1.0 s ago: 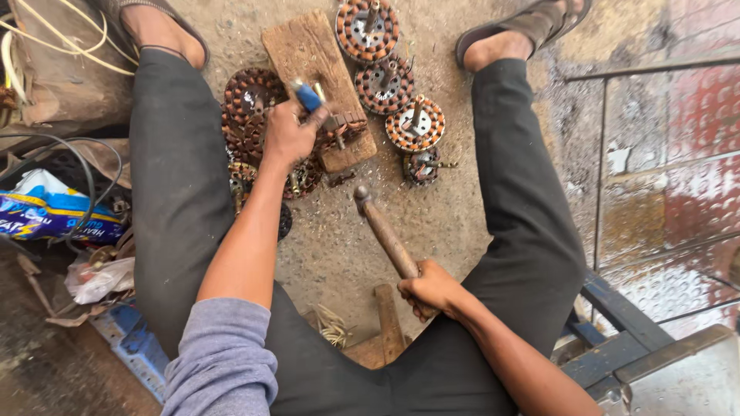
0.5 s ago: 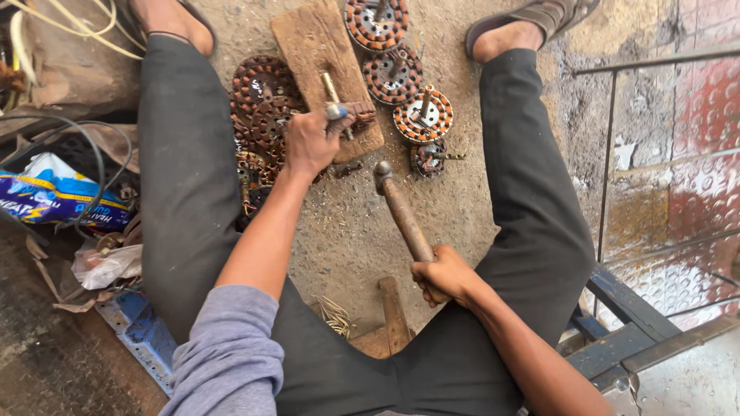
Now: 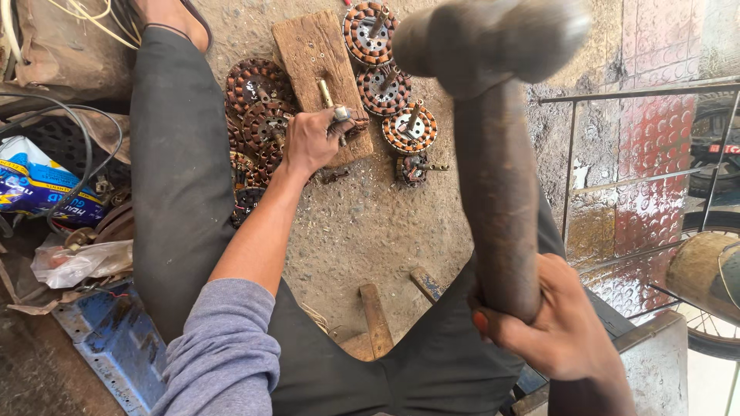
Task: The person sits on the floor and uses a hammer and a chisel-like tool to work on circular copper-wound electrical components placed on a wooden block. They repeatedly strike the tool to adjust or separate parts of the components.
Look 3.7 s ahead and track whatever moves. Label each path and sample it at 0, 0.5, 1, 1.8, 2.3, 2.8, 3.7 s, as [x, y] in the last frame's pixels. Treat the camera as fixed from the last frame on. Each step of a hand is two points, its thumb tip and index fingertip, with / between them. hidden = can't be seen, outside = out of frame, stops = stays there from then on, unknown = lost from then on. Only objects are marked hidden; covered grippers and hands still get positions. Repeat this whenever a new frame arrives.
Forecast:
ball-peen hammer with wooden handle: [495, 162] [415, 172] [393, 207] [390, 203] stops
chisel with blue grip: [340, 118] [346, 119] [340, 132] [310, 112] [318, 110] [345, 93] [345, 96]
left hand: [348, 120]/[346, 116] [344, 123]/[346, 112] [358, 148]/[348, 114] [317, 138]/[299, 118] [317, 143]/[307, 117] [356, 92]/[350, 80] [358, 107]/[354, 101]
right hand: [492, 321]/[493, 310] [455, 278]/[459, 264] [425, 278]/[424, 267] [388, 239]/[388, 241] stops

